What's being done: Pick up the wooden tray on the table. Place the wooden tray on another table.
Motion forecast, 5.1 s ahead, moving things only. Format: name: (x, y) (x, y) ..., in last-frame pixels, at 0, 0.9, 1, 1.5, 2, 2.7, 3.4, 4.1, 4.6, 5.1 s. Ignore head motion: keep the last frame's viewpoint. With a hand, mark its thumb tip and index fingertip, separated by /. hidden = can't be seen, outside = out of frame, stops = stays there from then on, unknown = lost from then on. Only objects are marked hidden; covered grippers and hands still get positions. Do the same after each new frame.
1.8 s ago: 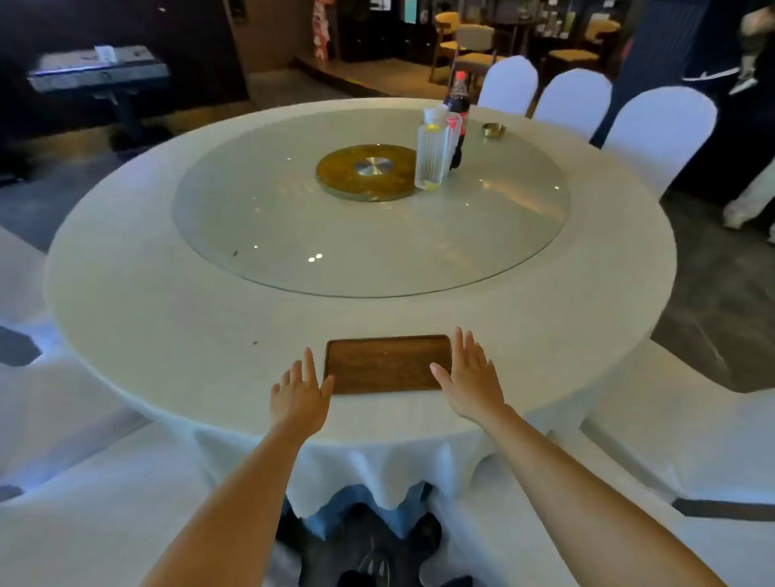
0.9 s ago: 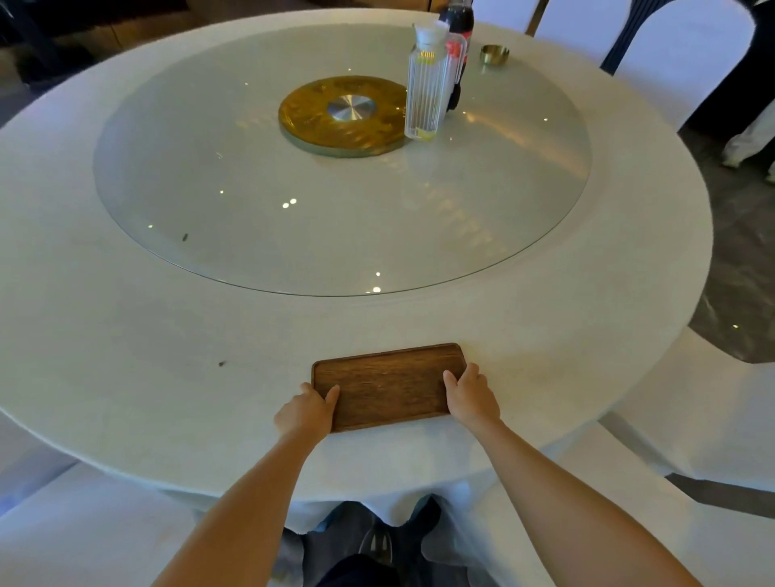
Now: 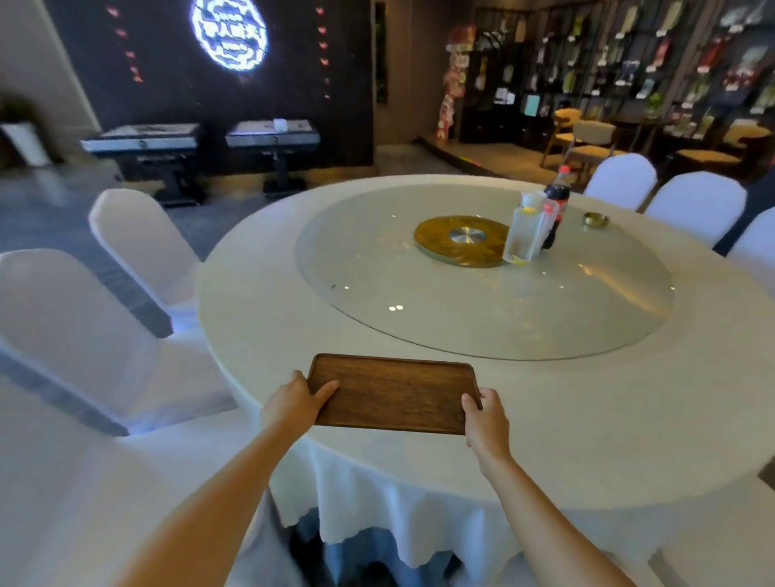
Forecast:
dark wooden tray: (394, 393) outside outside outside outside outside outside outside outside outside
left hand: (334, 376)/(304, 392) outside unknown
right hand: (466, 393)/(468, 394) outside outside outside outside outside outside outside outside outside

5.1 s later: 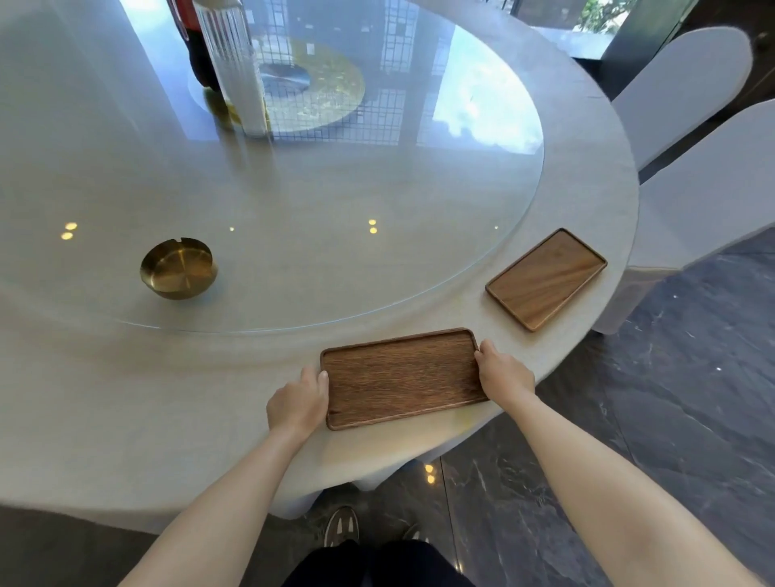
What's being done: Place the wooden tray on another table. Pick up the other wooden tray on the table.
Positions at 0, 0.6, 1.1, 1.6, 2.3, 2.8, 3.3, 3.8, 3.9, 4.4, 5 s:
light brown wooden tray: (546, 278) (546, 278) (548, 280) (540, 279) (515, 271) (437, 324) (404, 370) (403, 376) (403, 376) (401, 374) (483, 317)
left hand: (319, 369)/(309, 381) (452, 299)/(442, 310) (512, 298)/(490, 310) (503, 295)/(480, 309) (456, 280)/(441, 297) (357, 325)/(352, 341) (319, 370)/(312, 384) (318, 375)/(309, 386) (318, 372)/(311, 383) (347, 373)/(321, 392) (431, 299)/(405, 325)
right hand: (482, 348)/(486, 359) (563, 273)/(564, 286) (604, 246)/(600, 246) (598, 248)/(592, 259) (580, 249)/(577, 263) (508, 301)/(502, 303) (479, 351)/(478, 349) (479, 357)/(480, 357) (479, 357)/(481, 356) (461, 359)/(476, 375) (555, 315)/(557, 334)

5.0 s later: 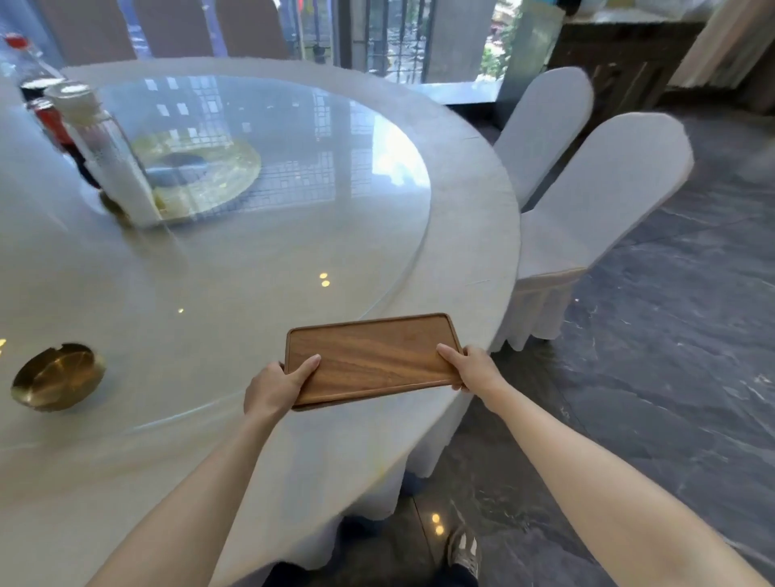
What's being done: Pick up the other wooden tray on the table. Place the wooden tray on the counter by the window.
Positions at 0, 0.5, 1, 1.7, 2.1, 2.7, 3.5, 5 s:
light brown wooden tray: (373, 359) (601, 269) outside outside outside outside (747, 23) (654, 4)
left hand: (316, 354)/(296, 384) (541, 248)/(515, 269) (743, 209)/(709, 225) outside outside outside (730, 19)/(724, 27) (644, 2)/(636, 12)
right hand: (436, 343)/(446, 360) (675, 273)/(686, 296) outside outside outside outside (769, 22)/(766, 32) (665, 1)/(667, 6)

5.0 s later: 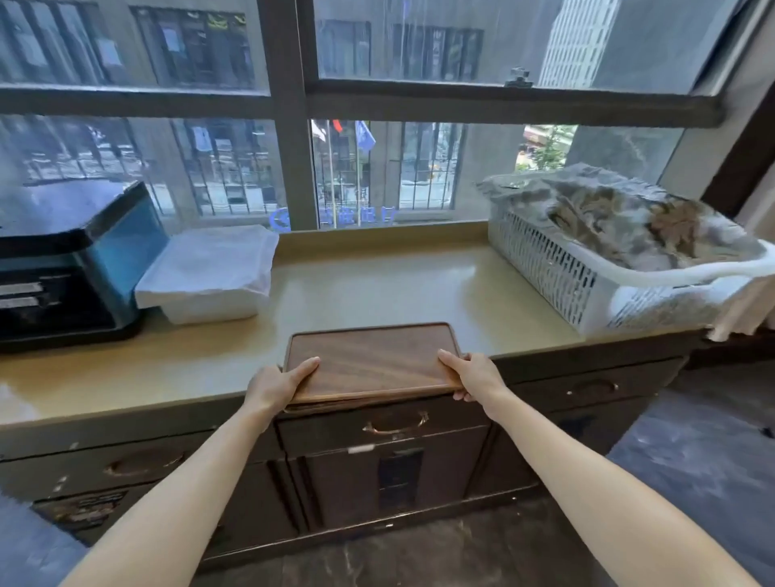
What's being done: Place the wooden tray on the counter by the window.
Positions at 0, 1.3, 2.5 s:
light brown wooden tray: (372, 363) (369, 254) (371, 250)
left hand: (318, 355)/(300, 383) (333, 253)/(324, 272) (332, 228)/(317, 223)
right hand: (437, 350)/(452, 370) (405, 248)/(410, 255) (398, 229)/(413, 227)

